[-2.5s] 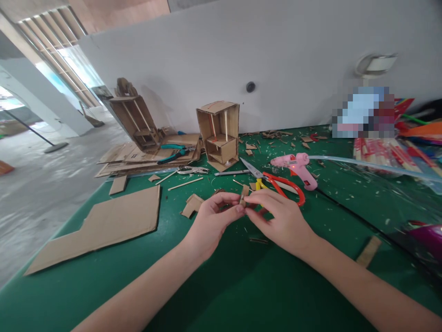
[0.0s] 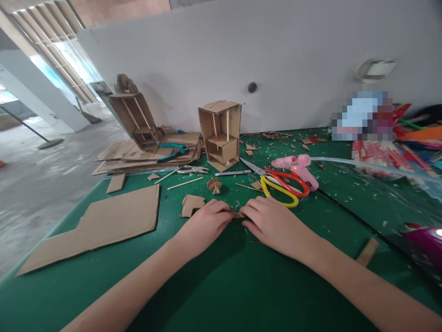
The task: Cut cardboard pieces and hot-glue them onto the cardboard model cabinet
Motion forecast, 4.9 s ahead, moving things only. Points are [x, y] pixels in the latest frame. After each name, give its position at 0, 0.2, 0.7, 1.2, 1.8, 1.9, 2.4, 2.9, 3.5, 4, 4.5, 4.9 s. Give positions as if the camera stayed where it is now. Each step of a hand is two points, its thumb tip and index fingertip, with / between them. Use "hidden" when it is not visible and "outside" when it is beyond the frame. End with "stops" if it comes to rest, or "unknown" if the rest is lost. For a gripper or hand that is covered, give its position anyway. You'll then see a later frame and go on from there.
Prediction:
red and yellow scissors: [272, 181] [272, 181] [272, 181] [267, 183] [245, 178] stops
white pen: hidden hidden hidden hidden hidden [273, 179] [293, 200] [261, 217] [258, 223] [263, 204] [250, 200] [249, 199]
left hand: [229, 218]/[235, 222] [229, 218]/[236, 220] [229, 218]/[236, 221] [228, 219]/[234, 222] [227, 221]/[235, 221] [226, 223]/[236, 219] [227, 219]/[236, 213] [227, 218]/[234, 214] [227, 219]/[234, 212] stops
right hand: [245, 221]/[243, 219] [245, 218]/[245, 220] [270, 205]/[277, 202] [276, 207]/[276, 185] [266, 183]/[270, 183] [281, 184]/[283, 186] [280, 191]/[260, 186] [245, 211]/[243, 211] [245, 214]/[244, 220] [243, 202]/[245, 205] [234, 199]/[238, 205] [233, 197]/[235, 204]

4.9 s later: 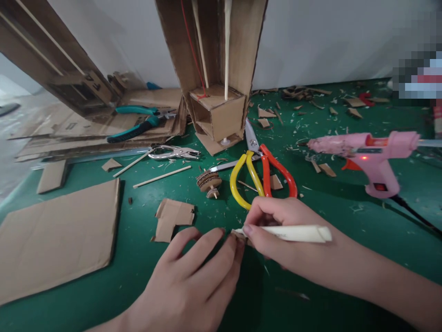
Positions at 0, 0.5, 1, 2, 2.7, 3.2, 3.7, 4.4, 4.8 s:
white pen: [285, 233] [308, 240] [277, 216] [234, 212] [225, 206] [318, 219] [335, 232] hidden hidden
narrow cardboard strip: [242, 237] [247, 239] [249, 240] [249, 245] [249, 242] [247, 242] [248, 249] [263, 240] [265, 246]
left hand: [234, 268]/[245, 250] [233, 266]/[244, 249] [251, 282]/[243, 254] [284, 330]/[260, 259] [279, 326]/[257, 258] [231, 282]/[246, 248] [214, 247]/[217, 222] [246, 259]/[250, 230] [250, 283]/[251, 237]
right hand: [247, 226]/[252, 240] [262, 230]/[271, 243] [235, 213]/[261, 237] [220, 227]/[240, 242] [222, 221]/[239, 231] [281, 206]/[269, 197] [390, 244]/[313, 209] [295, 204]/[296, 191] [265, 190]/[270, 173]

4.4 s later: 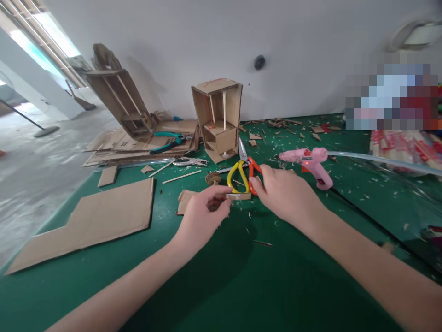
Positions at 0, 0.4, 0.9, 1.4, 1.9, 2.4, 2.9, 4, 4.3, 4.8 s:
red and yellow scissors: [244, 170] [247, 168] [277, 195] [275, 204] [270, 210] [267, 208] [263, 205] [273, 203] [273, 207] [270, 214]
narrow cardboard strip: [239, 196] [237, 192] [229, 153] [222, 137] [225, 145] [225, 147] [225, 148] [229, 159] [218, 153] [214, 148]
left hand: [230, 201]/[233, 193] [229, 202]/[231, 190] [224, 166]/[220, 158] [214, 148]/[212, 138] [218, 156]/[219, 145] [220, 159]/[221, 148] [220, 159]/[223, 148] [226, 165]/[231, 152] [216, 154]/[217, 143] [217, 149]/[212, 146]
right hand: [255, 180]/[262, 178] [245, 179]/[249, 171] [272, 191]/[271, 205] [274, 217]/[246, 203] [272, 229]/[251, 214] [267, 222]/[252, 213] [255, 217]/[251, 211] [270, 210]/[250, 206] [268, 221]/[251, 214] [266, 238]/[254, 222]

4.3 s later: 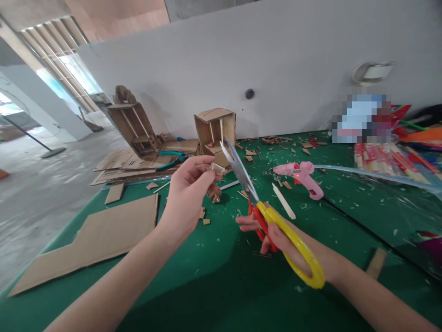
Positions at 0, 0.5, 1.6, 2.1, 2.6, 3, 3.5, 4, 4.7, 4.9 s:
red and yellow scissors: [266, 214] [262, 219] [261, 222] [260, 222] [259, 221] [257, 220] [255, 220] [261, 213] [261, 218] [261, 218]
narrow cardboard strip: [218, 170] [215, 166] [214, 166] [215, 166] [214, 167] [214, 168] [214, 168] [214, 170] [211, 163] [212, 163]
left hand: [217, 170]/[217, 162] [217, 167]/[213, 165] [214, 165]/[213, 164] [215, 167]/[215, 166] [215, 167]/[212, 167] [216, 167]/[213, 168] [217, 167]/[213, 169] [216, 170]/[208, 168] [210, 168]/[207, 159] [212, 168]/[207, 159]
right hand: [262, 225]/[248, 222] [259, 238]/[251, 228] [258, 256]/[247, 230] [256, 238]/[243, 219] [254, 229]/[243, 226] [250, 235]/[255, 236] [245, 236]/[258, 232] [250, 222]/[252, 219] [260, 230]/[244, 218] [258, 239]/[245, 225]

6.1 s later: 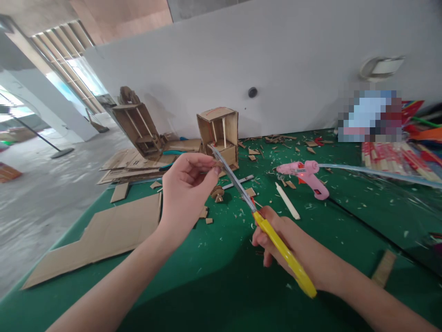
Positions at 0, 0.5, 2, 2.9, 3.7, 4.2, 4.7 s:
red and yellow scissors: [260, 219] [269, 204] [273, 198] [273, 198] [273, 198] [273, 198] [268, 203]
narrow cardboard strip: [220, 167] [220, 167] [242, 220] stops
small cardboard square: [209, 220] [209, 220] [209, 220] [209, 220] [209, 220] [220, 210] [227, 216]
left hand: [219, 169]/[215, 162] [219, 169]/[216, 161] [203, 168]/[204, 165] [205, 210]/[205, 207] [205, 215]/[212, 208] [218, 211]/[224, 206] [227, 210]/[227, 206]
right hand: [253, 229]/[254, 232] [255, 210]/[263, 213] [232, 148]/[228, 141] [229, 144]/[228, 145] [254, 218]/[251, 211] [247, 218]/[246, 219] [273, 210]/[276, 207]

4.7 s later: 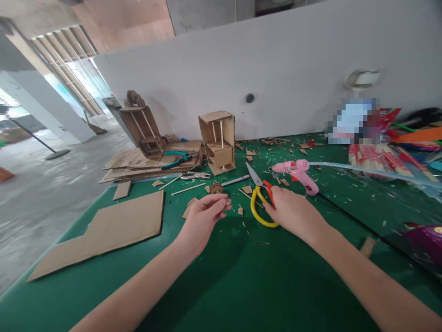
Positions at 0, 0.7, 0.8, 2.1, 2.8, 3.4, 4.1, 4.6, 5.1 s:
red and yellow scissors: [263, 194] [265, 189] [259, 192] [257, 197] [256, 197] [256, 199] [255, 179] [250, 173] [253, 173]
small cardboard square: [228, 201] [219, 172] [223, 158] [234, 150] [232, 151] [233, 152] [229, 172] [232, 213] [232, 213]
left hand: [227, 200]/[227, 197] [223, 175]/[221, 175] [226, 162]/[222, 162] [233, 154]/[234, 151] [233, 155]/[233, 152] [233, 155]/[233, 154] [227, 179]/[231, 174] [221, 201]/[229, 198] [215, 195]/[224, 186]
right hand: [268, 203]/[271, 200] [249, 201]/[258, 204] [246, 198]/[249, 202] [254, 207]/[245, 205] [250, 208]/[246, 210] [239, 210]/[248, 205] [255, 186]/[262, 186] [257, 174]/[255, 170] [274, 206]/[279, 211]

